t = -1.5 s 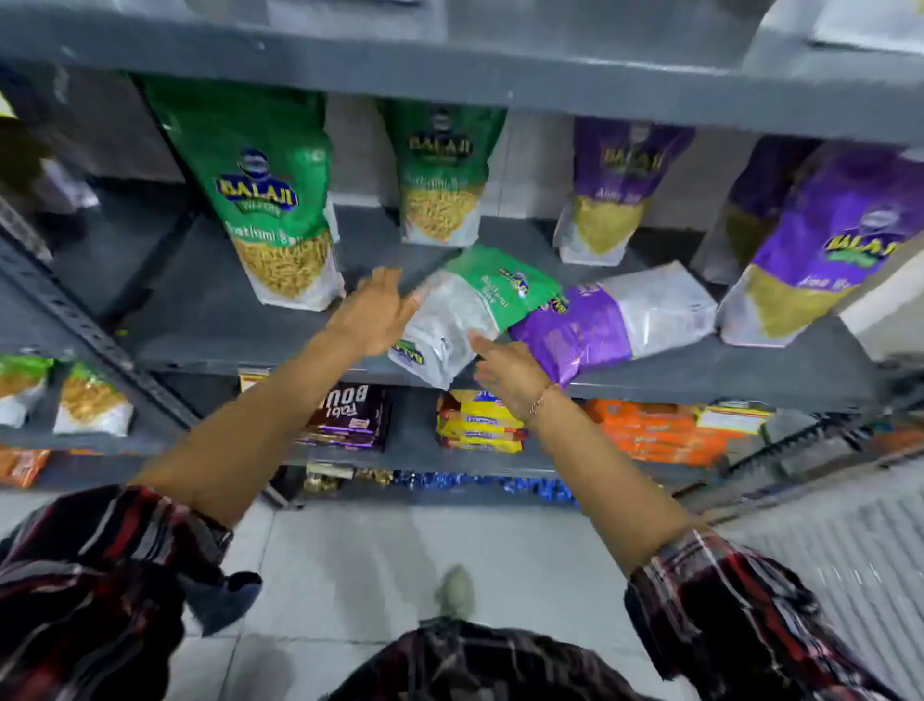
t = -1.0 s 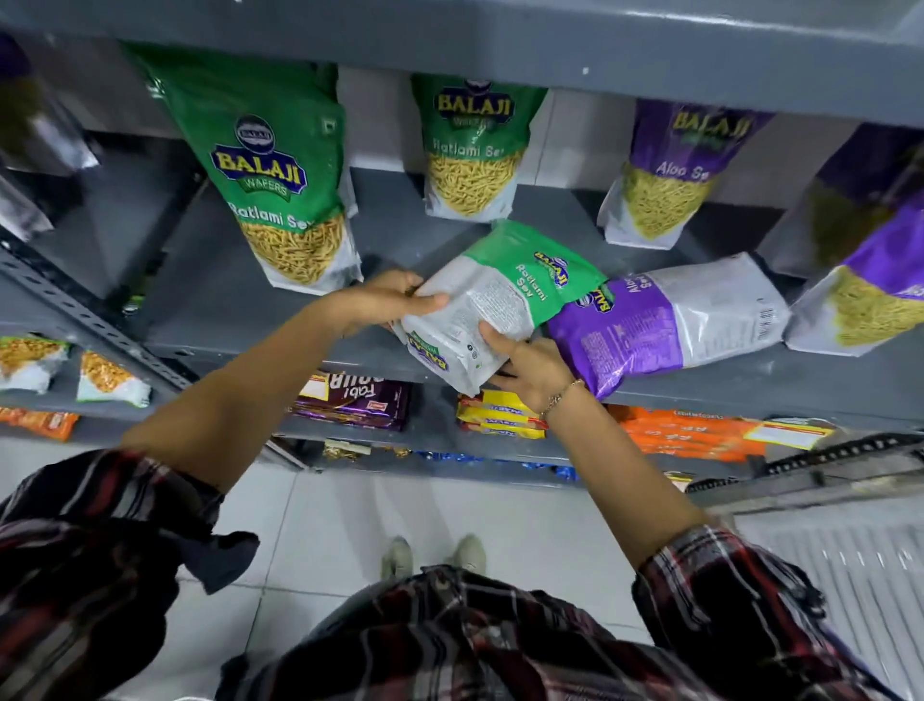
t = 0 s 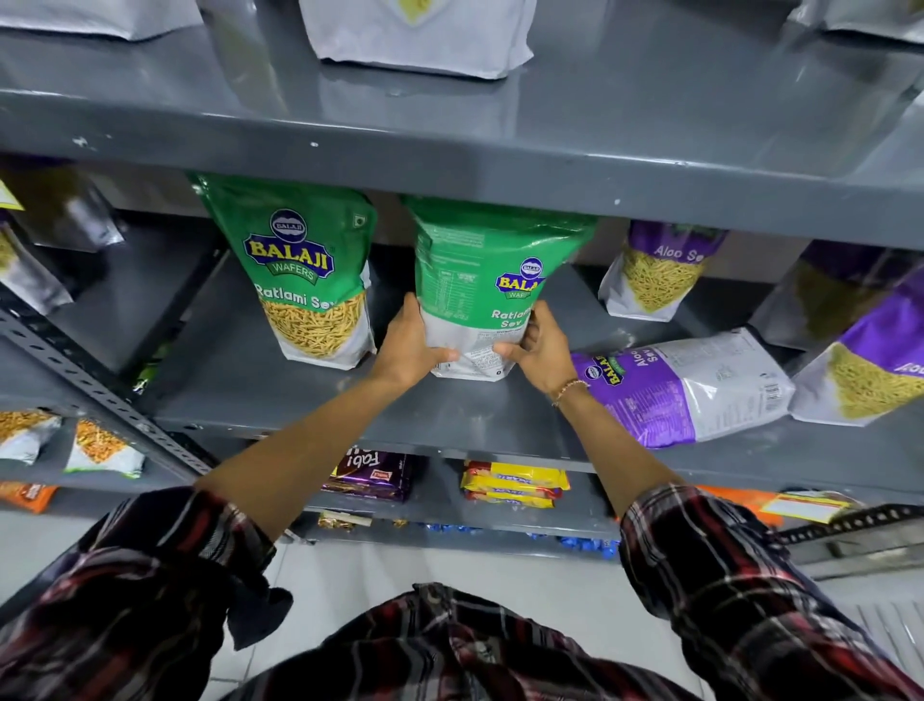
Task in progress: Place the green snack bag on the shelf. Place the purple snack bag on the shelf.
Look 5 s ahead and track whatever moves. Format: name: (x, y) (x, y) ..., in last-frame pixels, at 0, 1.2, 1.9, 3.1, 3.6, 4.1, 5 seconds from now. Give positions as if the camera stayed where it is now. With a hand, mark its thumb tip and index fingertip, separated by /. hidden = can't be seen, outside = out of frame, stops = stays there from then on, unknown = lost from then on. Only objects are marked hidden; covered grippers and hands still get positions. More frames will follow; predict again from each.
purple Balaji Aloo Sev bag: (679, 387) (679, 387) (663, 396) (750, 332) (761, 320) (777, 324) (722, 306)
left hand: (458, 355)/(426, 307) (427, 322)/(422, 324) (527, 430)/(529, 437) (675, 376)/(651, 386) (656, 340)/(634, 338) (712, 392)/(703, 369) (648, 394)/(625, 319)
right hand: (494, 350)/(510, 312) (497, 364)/(535, 297) (609, 357)/(606, 337) (728, 370)/(731, 341) (711, 364)/(737, 337) (685, 391)/(722, 379) (678, 391)/(686, 349)

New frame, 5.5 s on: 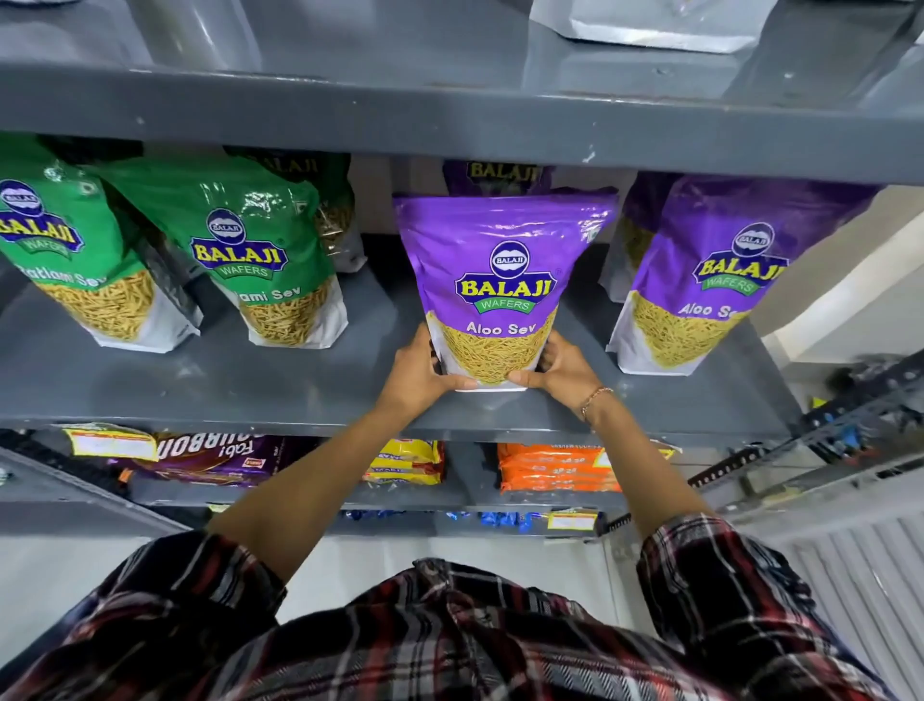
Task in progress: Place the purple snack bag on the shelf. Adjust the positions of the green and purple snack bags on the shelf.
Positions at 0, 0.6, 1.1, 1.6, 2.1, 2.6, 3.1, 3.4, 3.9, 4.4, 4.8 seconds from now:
green Balaji Ratlami Sev bag: (251, 256) (251, 256) (251, 256) (251, 256) (251, 256) (251, 256) (251, 256) (251, 256) (258, 253) (236, 312) (210, 339)
purple Balaji Aloo Sev bag: (501, 289) (495, 332) stops
purple Balaji Aloo Sev bag: (722, 275) (722, 275) (722, 275) (696, 271) (713, 314) (726, 326) (735, 349) stops
left hand: (482, 381)/(448, 324) (472, 420)/(442, 357) (578, 447)/(575, 434) (639, 354)/(613, 322) (662, 390)/(638, 356) (670, 416)/(640, 374) (422, 429)/(419, 437) (279, 364)/(274, 369) (254, 326)/(240, 300) (246, 377)/(235, 346) (235, 400)/(229, 364)
right hand: (503, 377)/(515, 336) (498, 419)/(516, 374) (654, 398)/(654, 397) (694, 364)/(708, 330) (711, 406)/(719, 371) (721, 426)/(737, 381) (478, 448)/(484, 454) (340, 382)/(342, 380) (313, 344)/(349, 301) (307, 386)/(338, 355) (298, 411)/(332, 377)

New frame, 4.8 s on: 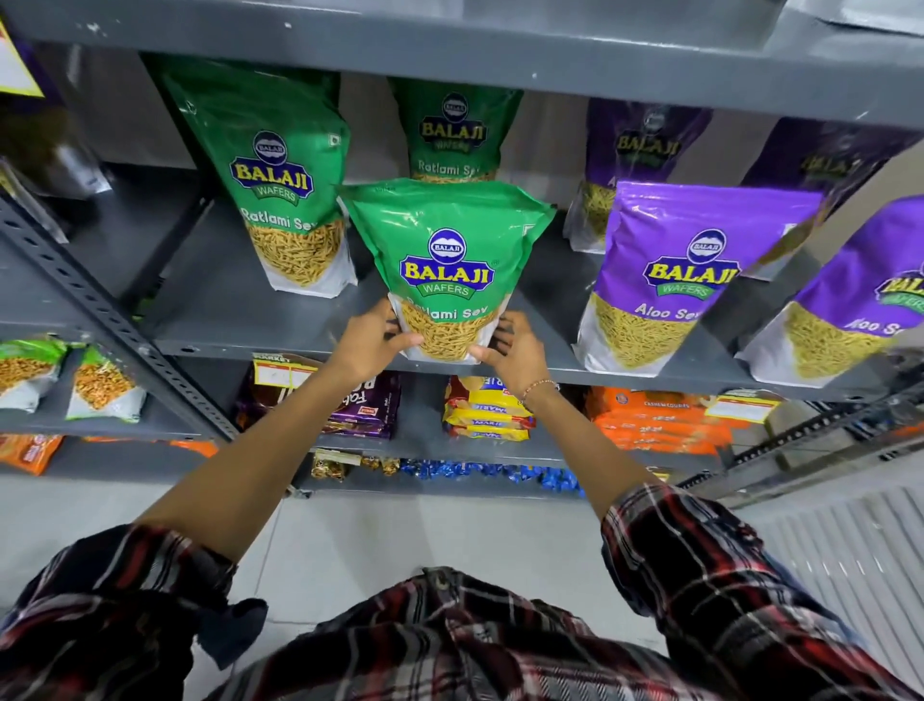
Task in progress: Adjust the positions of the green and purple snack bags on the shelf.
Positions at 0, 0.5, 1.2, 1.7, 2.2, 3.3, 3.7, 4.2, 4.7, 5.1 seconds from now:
green Balaji Ratlami Sev bag: (274, 181) (274, 181) (275, 198) (246, 233) (252, 235) (231, 233) stops
left hand: (422, 336)/(408, 306) (319, 316)/(290, 295) (268, 276)/(239, 243) (242, 316)/(215, 282) (264, 345)/(233, 284) (265, 350)/(238, 298) (365, 383)/(364, 365) (442, 344)/(379, 269) (446, 352)/(403, 287) (445, 359)/(398, 294)
right hand: (470, 349)/(493, 322) (386, 364)/(381, 364) (309, 283)/(331, 260) (292, 322)/(317, 290) (254, 228)/(262, 206) (183, 143)/(209, 114) (383, 205)/(412, 131) (444, 180)/(439, 164) (444, 178)/(438, 165) (434, 183)/(433, 168)

